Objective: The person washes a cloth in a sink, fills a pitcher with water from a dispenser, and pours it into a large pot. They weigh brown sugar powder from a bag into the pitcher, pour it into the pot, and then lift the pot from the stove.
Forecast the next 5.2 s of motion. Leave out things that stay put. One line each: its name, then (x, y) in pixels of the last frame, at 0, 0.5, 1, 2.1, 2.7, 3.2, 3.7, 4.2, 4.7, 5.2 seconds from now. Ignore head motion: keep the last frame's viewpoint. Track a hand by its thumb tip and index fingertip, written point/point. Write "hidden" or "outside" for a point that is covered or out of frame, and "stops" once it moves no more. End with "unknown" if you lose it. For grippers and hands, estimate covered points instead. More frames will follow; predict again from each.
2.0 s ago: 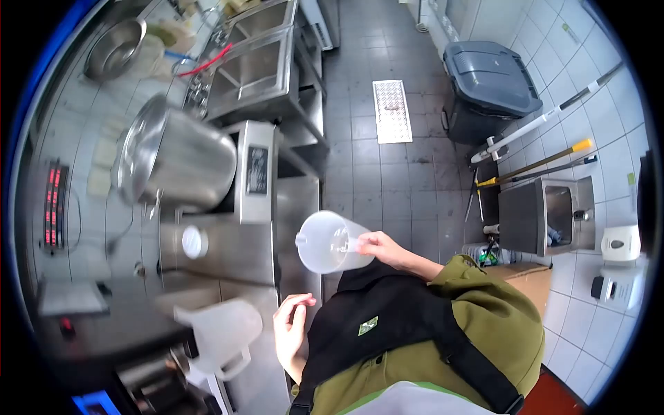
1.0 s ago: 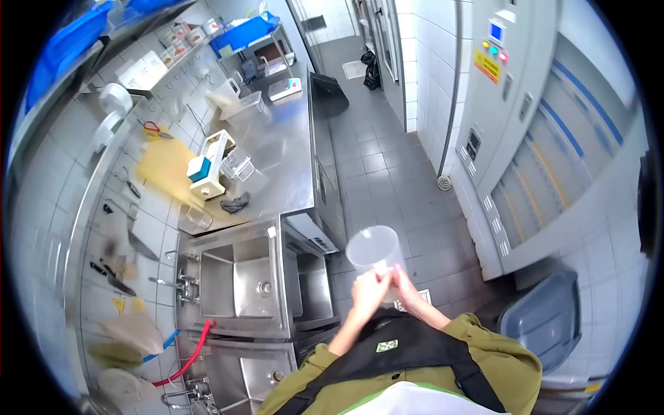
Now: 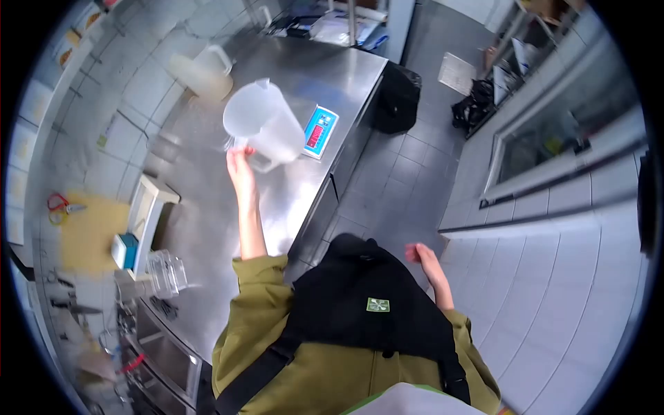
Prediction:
translucent plastic measuring pitcher: (265, 124) (262, 100) (264, 105) (264, 105) (264, 105) (264, 105) (264, 105) (264, 105) (260, 105) (263, 98)
white bag of brown sugar powder: hidden hidden hidden outside outside outside outside (308, 29) (322, 49) (322, 50)
left hand: (240, 148)/(247, 150) (249, 114)/(254, 116) (347, 83)/(344, 81) (395, 10)/(397, 10) (374, 14)/(370, 17) (378, 23)/(374, 25) (344, 109)/(324, 119) (341, 117)/(325, 123) (249, 118)/(243, 122) (261, 102)/(257, 108)
right hand: (417, 243)/(406, 247) (345, 118)/(343, 116) (326, 124)/(332, 116) outside outside outside outside (319, 10)/(319, 10) (334, 34)/(337, 32) (333, 34)/(338, 32)

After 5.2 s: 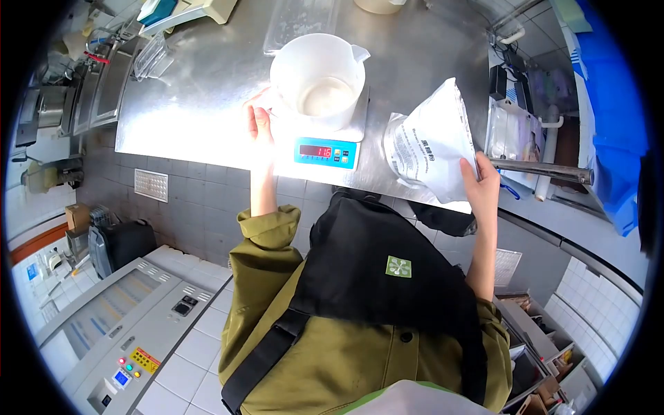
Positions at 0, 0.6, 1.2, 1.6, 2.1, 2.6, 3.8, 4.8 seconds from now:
white bag of brown sugar powder: (432, 145) (430, 160) (437, 166) (444, 152) (443, 154) (441, 153) (443, 149) (446, 56)
left hand: (255, 107)/(269, 93) (348, 180)/(342, 159) (417, 170)/(412, 157) (465, 177)/(456, 162) (457, 176)/(448, 174) (454, 168)/(454, 177) (404, 149)/(407, 137) (501, 176)/(513, 141)
right hand: (464, 162)/(471, 168) (459, 175)/(451, 171) (468, 169)/(457, 160) (470, 162)/(465, 168) (460, 167)/(458, 171) (458, 166)/(451, 172) (456, 193)/(458, 193) outside

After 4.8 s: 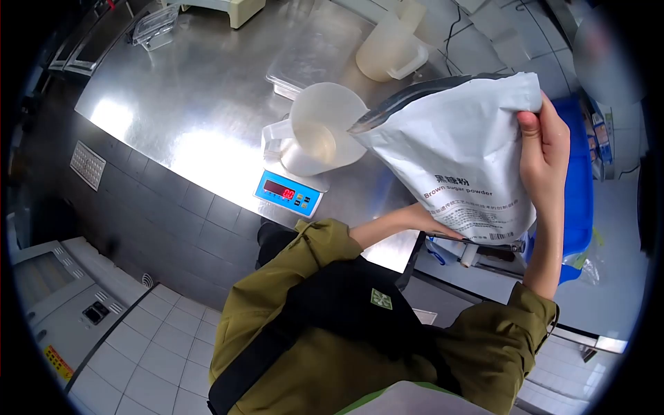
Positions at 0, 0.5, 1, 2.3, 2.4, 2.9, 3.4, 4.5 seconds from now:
white bag of brown sugar powder: (462, 156) (444, 140) (443, 144) (436, 125) (435, 120) (434, 123) (432, 123) (429, 116)
left hand: (458, 240)/(469, 216) (461, 232)/(473, 217) (459, 231)/(475, 209) (473, 197)/(485, 159) (473, 197)/(484, 164) (469, 191)/(479, 168) (470, 183)/(477, 159) (477, 183)/(482, 155)
right hand: (517, 107)/(515, 93) (447, 70)/(445, 65) (445, 69)/(444, 65) (429, 60)/(434, 52) (422, 54)/(430, 49) (426, 59)/(434, 54) (422, 58)/(441, 67) (434, 63)/(436, 50)

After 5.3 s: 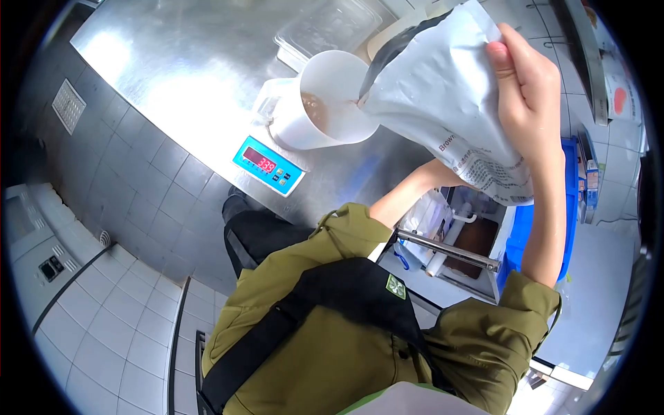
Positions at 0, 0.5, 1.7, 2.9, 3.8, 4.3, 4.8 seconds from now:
white bag of brown sugar powder: (449, 102) (443, 98) (451, 110) (446, 104) (462, 123) (465, 140) (452, 125)
left hand: (490, 181)/(497, 152) (487, 176)/(494, 151) (470, 186)/(482, 153) (478, 168)/(484, 154) (468, 193)/(484, 152) (443, 188)/(450, 161) (451, 194)/(459, 167)
right hand: (484, 45)/(484, 37) (477, 39)/(477, 34) (501, 66)/(502, 68) (486, 49)/(488, 52) (526, 80)/(520, 68) (557, 126)/(548, 108) (519, 90)/(517, 85)

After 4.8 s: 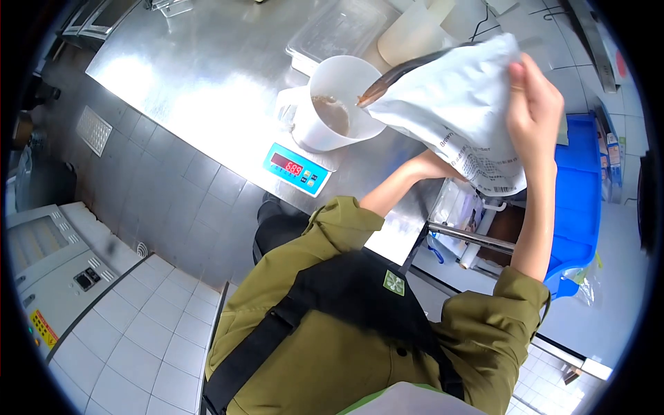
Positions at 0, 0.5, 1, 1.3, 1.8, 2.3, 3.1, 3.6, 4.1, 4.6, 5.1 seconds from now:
white bag of brown sugar powder: (456, 111) (447, 97) (469, 143) (442, 181) (406, 207) (432, 205) (444, 207) (439, 210) (443, 209) (446, 217) (444, 219)
left hand: (469, 181)/(475, 153) (477, 175)/(484, 148) (443, 188)/(450, 159) (401, 199)/(410, 175) (378, 206)/(387, 186) (408, 158)/(411, 150) (444, 205)/(444, 203) (419, 171)/(424, 157) (468, 227)/(470, 226) (469, 225)/(469, 223) (468, 219)/(468, 212)
right hand: (507, 65)/(506, 62) (477, 43)/(482, 40) (549, 131)/(538, 127) (502, 194)/(490, 193) (456, 226)/(446, 227) (463, 226)/(462, 219) (447, 211)/(449, 209) (466, 226)/(467, 225) (465, 232)/(467, 229) (467, 231)/(470, 229) (470, 227)/(472, 223)

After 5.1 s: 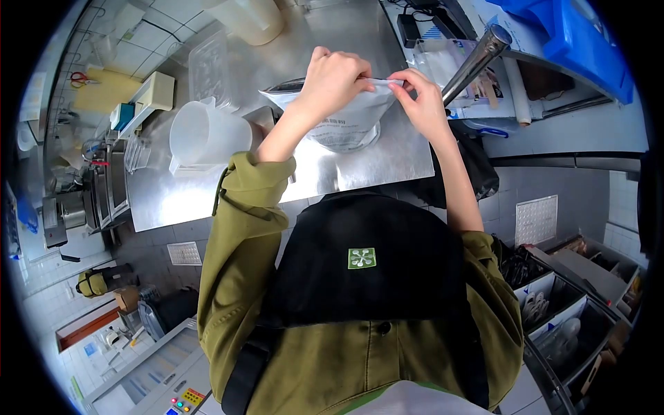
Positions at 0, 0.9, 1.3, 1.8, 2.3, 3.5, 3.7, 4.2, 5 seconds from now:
white bag of brown sugar powder: (340, 115) (336, 120) (333, 120) (345, 120) (351, 125) (365, 108) (366, 109) (369, 116) (366, 118)
left hand: (372, 84)/(362, 80) (341, 76)/(344, 75) (325, 78)/(326, 78) (341, 79)/(333, 88) (342, 100)/(342, 87) (400, 84)/(394, 76) (398, 87)/(394, 79) (417, 89)/(414, 85) (403, 88)/(398, 83)
right hand: (393, 87)/(395, 81) (373, 79)/(373, 75) (366, 81)/(362, 79) (344, 63)/(348, 43) (386, 129)/(388, 113) (424, 85)/(427, 83) (423, 86)/(426, 85) (424, 89)/(424, 89) (417, 92)/(417, 86)

